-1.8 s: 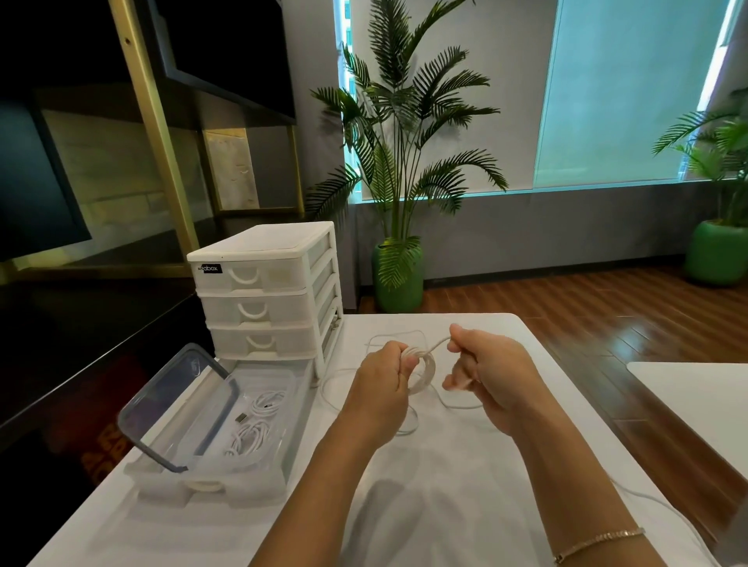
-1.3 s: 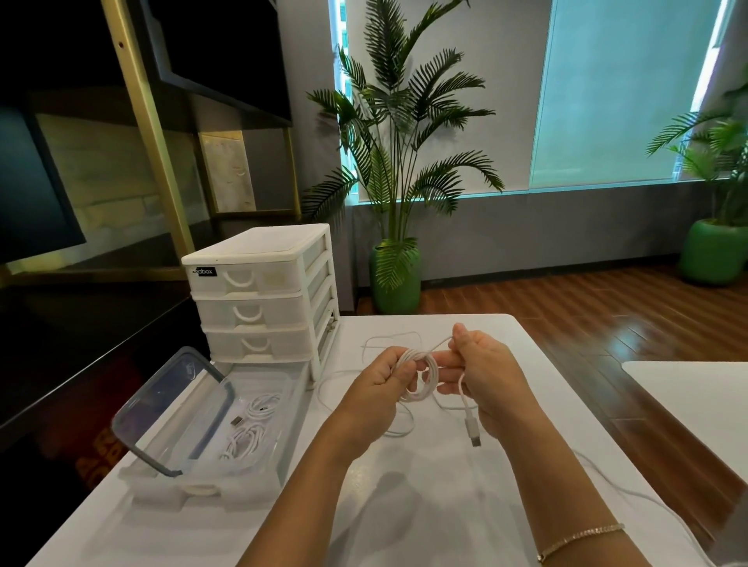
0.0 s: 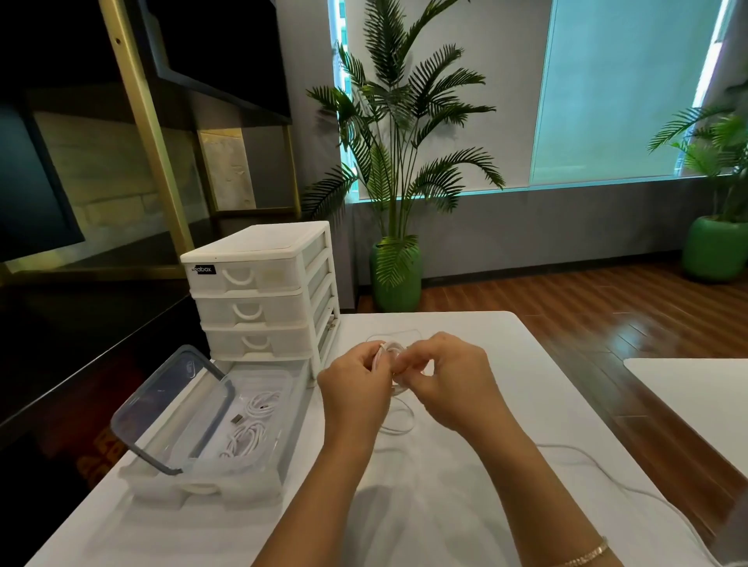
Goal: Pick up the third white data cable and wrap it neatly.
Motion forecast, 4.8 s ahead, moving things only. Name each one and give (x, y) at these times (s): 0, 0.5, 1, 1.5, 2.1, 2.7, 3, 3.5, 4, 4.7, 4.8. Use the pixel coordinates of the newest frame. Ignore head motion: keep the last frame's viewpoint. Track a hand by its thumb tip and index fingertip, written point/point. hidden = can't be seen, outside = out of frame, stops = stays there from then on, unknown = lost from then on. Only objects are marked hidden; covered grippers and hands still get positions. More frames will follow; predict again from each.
white data cable: (394, 368) (405, 369) (412, 379) (411, 388) (386, 373) (399, 363) (400, 364) (409, 380) (411, 380) (408, 373) (407, 368)
left hand: (388, 341)/(388, 341) (411, 359)/(410, 336) (398, 355)/(416, 339) (430, 371)/(421, 367) (392, 347)/(382, 347) (395, 339)/(402, 339) (404, 359)/(404, 343) (408, 363)/(407, 362) (416, 356)/(421, 346) (412, 363)/(407, 352) (413, 360)/(411, 349)
right hand: (393, 359)/(386, 359) (417, 344)/(416, 363) (412, 348)/(417, 373) (444, 329)/(429, 349) (392, 363)/(401, 358) (405, 350)/(408, 343) (404, 358)/(404, 367) (421, 336)/(417, 369) (419, 342)/(421, 354) (413, 352)/(409, 344) (412, 349)/(409, 337)

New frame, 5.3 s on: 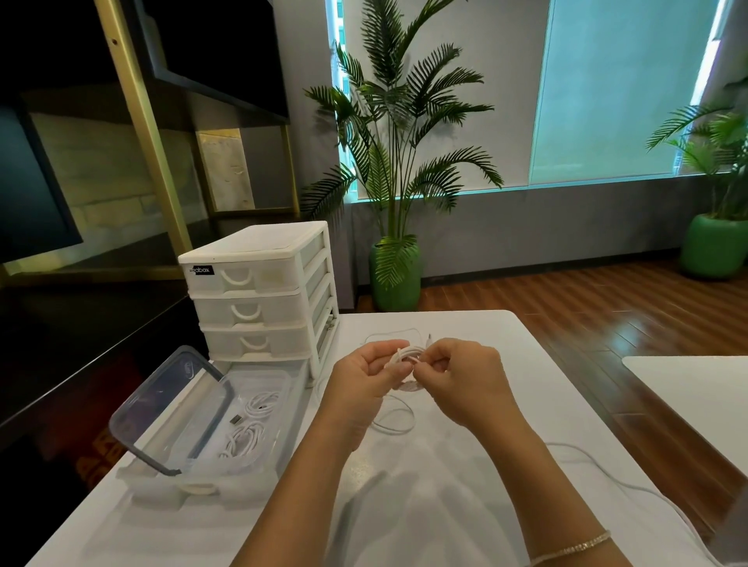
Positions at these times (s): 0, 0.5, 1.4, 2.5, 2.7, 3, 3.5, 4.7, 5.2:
white data cable: (408, 366) (397, 368) (391, 373) (397, 377) (403, 382) (407, 381) (403, 383) (415, 367) (412, 365)
left hand: (411, 360)/(410, 341) (415, 365)/(401, 330) (403, 363)/(389, 326) (406, 365)/(412, 354) (411, 369)/(418, 356) (419, 369)/(421, 355) (411, 365)/(410, 352) (417, 360)/(405, 344) (415, 351)/(397, 337)
right hand: (414, 353)/(415, 357) (409, 358)/(405, 363) (400, 357)/(392, 359) (416, 377)/(424, 393) (428, 370)/(424, 374) (418, 360)/(414, 360) (406, 367)/(399, 365) (422, 350)/(430, 338) (414, 365)/(432, 329)

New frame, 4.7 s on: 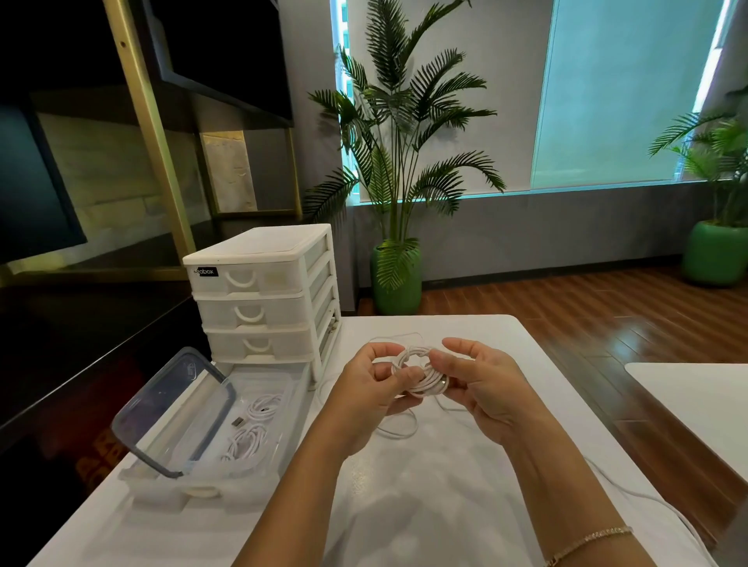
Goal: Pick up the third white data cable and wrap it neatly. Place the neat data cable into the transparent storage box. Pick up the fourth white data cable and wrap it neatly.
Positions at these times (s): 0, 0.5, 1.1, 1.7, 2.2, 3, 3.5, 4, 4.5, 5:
white data cable: (420, 372) (416, 370) (425, 376) (400, 353) (259, 369) (229, 442) (222, 442) stops
white data cable: (457, 409) (457, 409) (457, 409) (457, 409) (457, 409) (457, 409) (457, 409) (457, 409) (463, 411) (448, 388)
thin white data cable: (402, 424) (402, 424) (402, 424) (402, 424) (402, 424) (402, 424) (402, 424) (402, 424) (397, 385) (368, 329)
left hand: (420, 365)/(409, 348) (419, 356)/(401, 341) (426, 363)/(411, 344) (403, 345)/(385, 330) (218, 321)/(221, 320) (214, 350)/(215, 346) (244, 341)/(246, 338) (369, 365)/(372, 355) (378, 383)/(374, 395) (329, 289)/(349, 291)
right hand: (426, 354)/(434, 343) (417, 369)/(435, 333) (428, 376)/(457, 324) (407, 347)/(419, 321) (268, 364)/(271, 345) (208, 435)/(215, 404) (244, 390)/(243, 381) (453, 387)/(463, 372) (473, 411)/(462, 401) (444, 378)/(444, 376)

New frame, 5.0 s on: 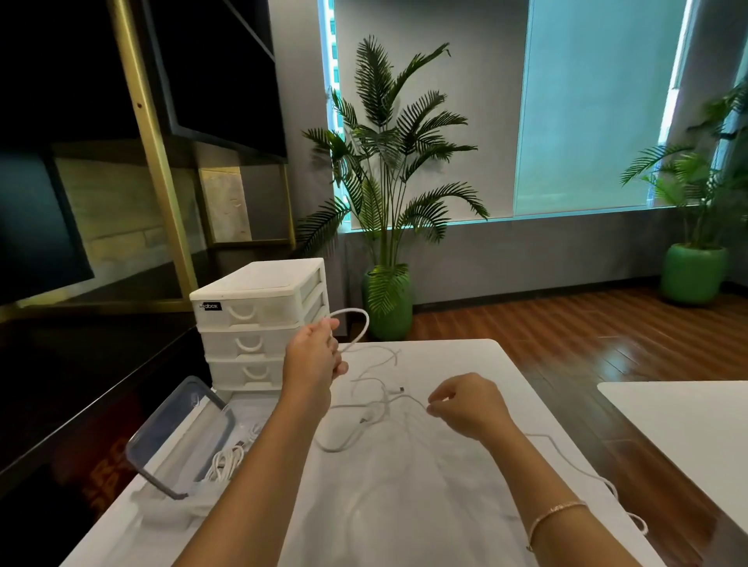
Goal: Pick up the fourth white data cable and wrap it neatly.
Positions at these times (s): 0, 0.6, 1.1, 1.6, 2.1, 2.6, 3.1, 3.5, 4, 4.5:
white data cable: (430, 408) (417, 339) (427, 285) (430, 331) (461, 324) (459, 269) (420, 215) (382, 325) (376, 302) (397, 283)
thin white data cable: (356, 357) (359, 378) (370, 388) (407, 405) (406, 413) (377, 410) (359, 357) (384, 389) (396, 397) (394, 409)
left hand: (323, 321)/(341, 323) (317, 341)/(328, 350) (337, 409)/(332, 398) (390, 400)/(391, 358) (409, 402)/(404, 415) (342, 396)/(346, 404) (324, 300)/(337, 317) (350, 286)/(366, 298) (357, 300)/(372, 315) (367, 337)/(361, 327)
right hand: (427, 399)/(427, 398) (410, 320)/(409, 306) (416, 263)/(415, 247) (412, 316)/(408, 297) (452, 312)/(448, 289) (468, 247)/(476, 249) (441, 200)/(449, 207) (353, 300)/(364, 293) (371, 288)/(370, 299) (396, 273)/(398, 279)

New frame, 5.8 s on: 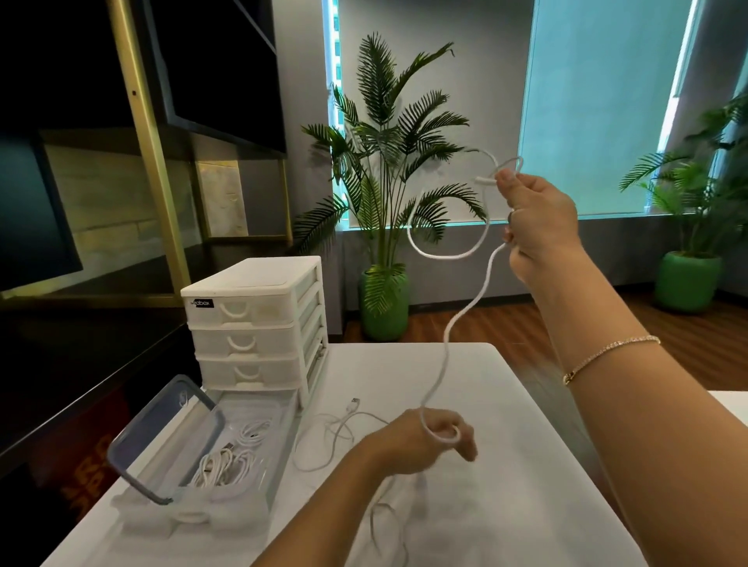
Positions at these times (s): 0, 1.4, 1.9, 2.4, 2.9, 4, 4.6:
white data cable: (491, 228) (450, 365) (446, 375) (409, 401) (410, 388) (392, 379) (370, 398)
left hand: (472, 426)/(477, 454) (371, 343)/(388, 371) (355, 357)/(380, 354) (397, 370)/(394, 355) (394, 368)/(414, 382) (361, 363)/(389, 362) (340, 353)/(355, 342)
right hand: (498, 166)/(495, 175) (393, 362)/(384, 369) (381, 393)/(376, 389) (388, 397)/(383, 389) (397, 385)/(394, 387) (402, 372)/(397, 362) (374, 409)/(378, 397)

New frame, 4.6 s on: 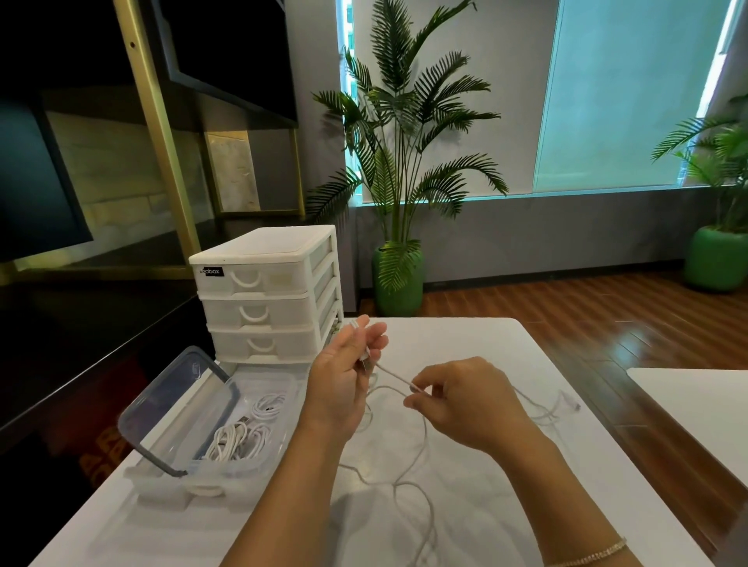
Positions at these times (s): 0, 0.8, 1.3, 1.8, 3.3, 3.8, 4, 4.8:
white data cable: (392, 373) (432, 371) (415, 362) (391, 354) (433, 372) (437, 377) (429, 366) (418, 355)
left hand: (359, 325)/(375, 313) (418, 349)/(439, 387) (385, 335)/(411, 345) (363, 328)/(390, 317) (423, 353)/(444, 378) (411, 342)/(428, 366) (396, 338)/(417, 348) (428, 349)/(428, 330)
right hand: (397, 384)/(400, 372) (441, 343)/(434, 336) (427, 348)/(419, 344) (407, 370)/(408, 388) (442, 349)/(423, 357) (435, 344)/(416, 344) (438, 336)/(419, 340) (416, 376)/(413, 369)

